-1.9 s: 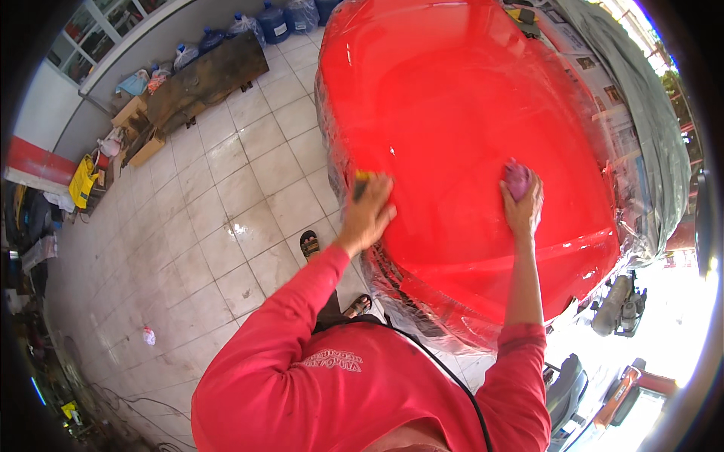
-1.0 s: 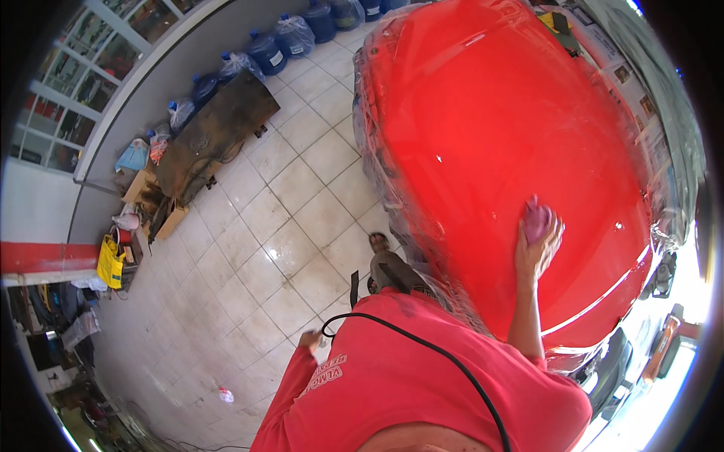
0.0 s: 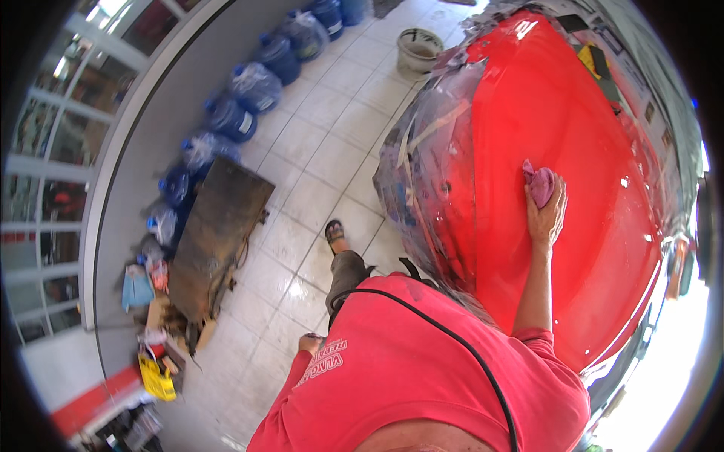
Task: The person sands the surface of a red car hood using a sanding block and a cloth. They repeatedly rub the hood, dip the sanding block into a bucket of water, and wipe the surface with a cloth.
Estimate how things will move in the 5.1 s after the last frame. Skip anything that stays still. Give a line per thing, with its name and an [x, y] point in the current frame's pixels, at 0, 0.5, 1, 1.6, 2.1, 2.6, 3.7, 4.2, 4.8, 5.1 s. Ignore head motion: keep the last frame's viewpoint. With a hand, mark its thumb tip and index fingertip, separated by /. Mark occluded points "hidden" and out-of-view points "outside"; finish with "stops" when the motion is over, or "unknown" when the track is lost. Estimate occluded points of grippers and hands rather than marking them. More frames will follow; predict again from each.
pink cloth: [540, 184] [537, 192] [529, 205] [543, 95] [606, 137] hidden hidden hidden hidden hidden
grey and yellow sandpaper piece: [313, 337] [287, 74] [505, 27] [500, 10] hidden hidden [409, 49] [408, 49] hidden hidden
left hand: [320, 335]/[315, 331] [291, 75]/[291, 75] [502, 24]/[504, 20] [508, 15]/[516, 13] [400, 56]/[399, 57] [404, 87]/[402, 90] [404, 43]/[404, 48] [404, 47]/[404, 49] [402, 69]/[403, 71] [402, 72]/[399, 74]
right hand: [528, 186]/[556, 172] [525, 193]/[558, 187] [520, 205]/[553, 203] [537, 88]/[559, 105] [591, 128]/[599, 155] [604, 116]/[615, 137] [596, 103]/[606, 121] [581, 83]/[593, 100] unknown

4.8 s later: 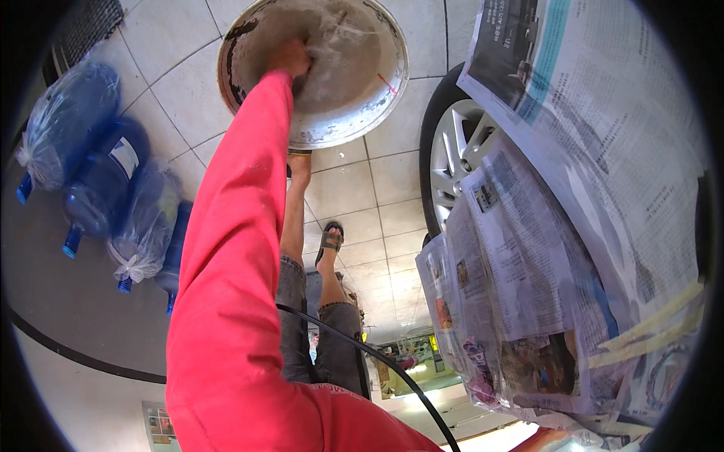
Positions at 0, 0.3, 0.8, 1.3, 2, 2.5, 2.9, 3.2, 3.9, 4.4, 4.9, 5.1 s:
pink cloth: hidden hidden hidden hidden hidden hidden outside [376, 239] [329, 239] [355, 252] [343, 180] [323, 187]
grey and yellow sandpaper piece: hidden hidden hidden [322, 86] [314, 74] [309, 66] [293, 97] [301, 165] [322, 101] [323, 52] [305, 141] [303, 156]
left hand: [300, 61]/[301, 51] [305, 62]/[298, 56] [311, 74]/[305, 65] [326, 71]/[321, 86] [312, 74]/[308, 68] [324, 69]/[321, 75] [281, 98]/[293, 83] [269, 163]/[287, 133] [275, 136]/[279, 118] [327, 82]/[330, 64] [293, 121]/[302, 118] [300, 139]/[303, 118]

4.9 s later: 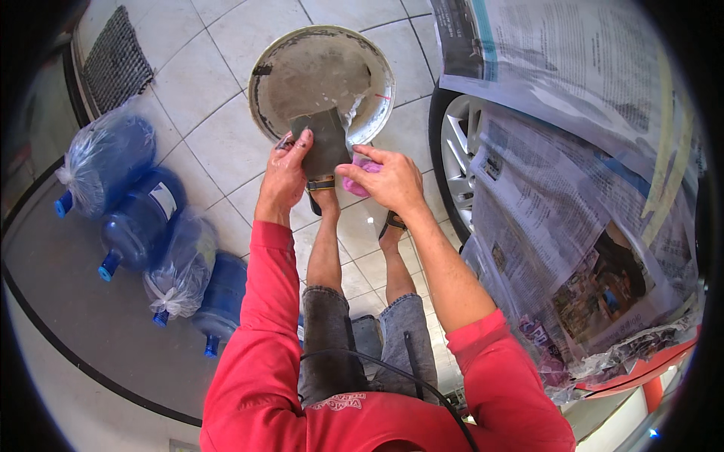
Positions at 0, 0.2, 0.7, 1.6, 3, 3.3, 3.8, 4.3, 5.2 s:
pink cloth: [361, 176] [344, 184] [341, 129] [557, 349] [599, 355] [611, 348] [619, 336] stops
grey and yellow sandpaper piece: [321, 141] [321, 150] [307, 84] [390, 146] [658, 348] [664, 347] [625, 370] hidden hidden
left hand: [309, 131]/[317, 131] [317, 140]/[316, 127] [309, 92]/[297, 87] [378, 123]/[385, 101] [640, 346]/[668, 341] [634, 353]/[664, 336] [605, 372]/[631, 361] unknown
right hand: [343, 171]/[360, 156] [327, 172]/[339, 164] [326, 126]/[333, 107] [552, 369]/[563, 331] [600, 351]/[612, 346] [614, 341]/[621, 340] [625, 332]/[629, 329] [625, 331]/[630, 331] [622, 337]/[628, 333]

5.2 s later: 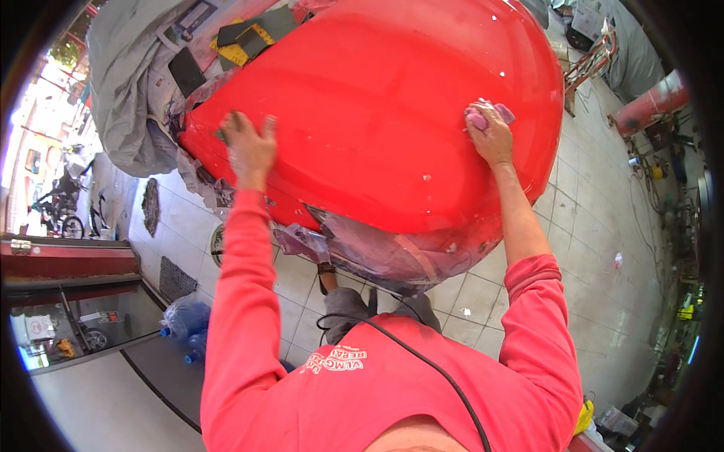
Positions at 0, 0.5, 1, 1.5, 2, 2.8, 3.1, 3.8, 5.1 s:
pink cloth: [484, 115] [490, 131] [512, 146] [516, 151] [547, 202] [474, 361] [451, 380] [471, 371] [528, 109]
grey and yellow sandpaper piece: [227, 131] [265, 116] [277, 74] [295, 43] [375, 64] [512, 183] [521, 184] [541, 170] [471, 117]
left hand: [287, 124]/[253, 114] [319, 110]/[284, 99] [325, 82]/[296, 63] [328, 54]/[299, 37] [391, 89]/[379, 60] [490, 203]/[502, 198] [504, 195]/[516, 190] [524, 190]/[532, 179] [483, 135]/[473, 110]
right hand: [469, 118]/[473, 106] [470, 132]/[482, 117] [495, 142]/[506, 131] [501, 147]/[512, 135] [539, 202]/[545, 193] [482, 353]/[481, 350] [462, 372]/[461, 369] [476, 365]/[475, 362] [521, 126]/[521, 107]

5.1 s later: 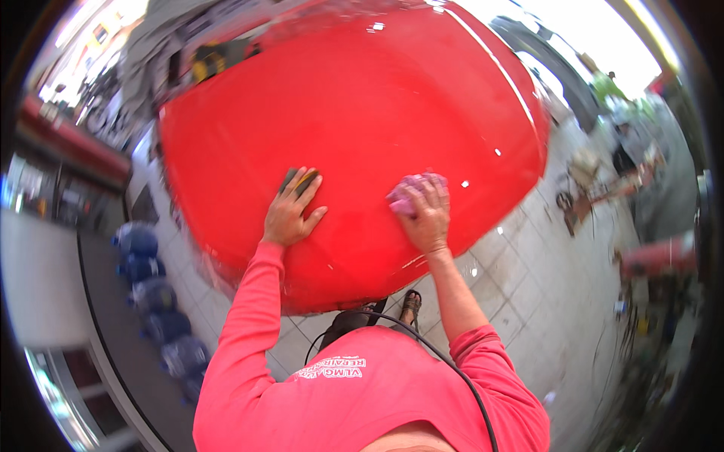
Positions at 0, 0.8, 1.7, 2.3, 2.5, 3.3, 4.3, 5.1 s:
pink cloth: [413, 193] [374, 190] [389, 199] [355, 184] [408, 167] [491, 139] [508, 80] [502, 79]
grey and yellow sandpaper piece: [299, 183] [308, 193] [308, 193] [305, 193] [364, 173] [470, 127] [506, 65] [493, 70]
black sanding block: [206, 56] [206, 56] [206, 56] [193, 58] [198, 61] outside [483, 42] [452, 35]
yellow 3M sandpaper sheet: [204, 68] [204, 68] [204, 68] [206, 62] [209, 61] outside [502, 42] [497, 53]
small folded sandpaper piece: [212, 61] [212, 61] [212, 61] [212, 61] [220, 61] [389, 34] hidden hidden
left hand: [321, 204]/[317, 176] [267, 149]/[239, 130] [197, 62]/[205, 45] [190, 67]/[185, 57] [194, 67]/[188, 59] [335, 6]/[334, 10] [474, 43]/[473, 46] [433, 35]/[434, 37]
right hand: [393, 210]/[402, 188] [349, 218]/[357, 182] [362, 219]/[382, 192] [333, 204]/[341, 185] [389, 182]/[396, 168] [472, 143]/[479, 134] [506, 76]/[510, 76] [490, 80]/[494, 70]

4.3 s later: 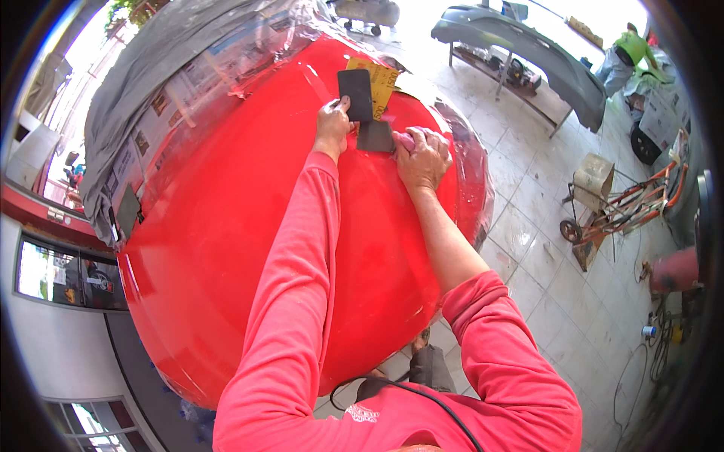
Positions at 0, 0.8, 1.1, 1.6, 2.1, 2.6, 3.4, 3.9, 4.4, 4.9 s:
pink cloth: [409, 142] [392, 149] [417, 157] [448, 167] [440, 176] [417, 184] [439, 170] [471, 153] [447, 169] [420, 182]
grey and yellow sandpaper piece: [376, 137] [339, 167] [363, 163] [353, 164] stops
black sanding block: [355, 95] [268, 138] [162, 228] [116, 266] [140, 214] [262, 73] [160, 196] [126, 253] [129, 224] [241, 91]
yellow 3M sandpaper sheet: [376, 86] [362, 117] stops
left hand: [349, 100]/[353, 102] [268, 136]/[275, 134] [189, 207]/[186, 204] [129, 262]/[124, 263] [157, 211]/[157, 211] [278, 79]/[271, 81] [178, 175]/[174, 173] [133, 237]/[130, 239] [143, 215]/[141, 212] [257, 86]/[252, 86]
right hand: [401, 139]/[415, 132] [367, 163]/[378, 137] [400, 161]/[410, 138] [431, 172]/[447, 143] [424, 183]/[439, 153] [387, 201]/[414, 165] [426, 171]/[436, 150] [456, 155]/[474, 137] [434, 172]/[450, 150] [403, 186]/[419, 162]

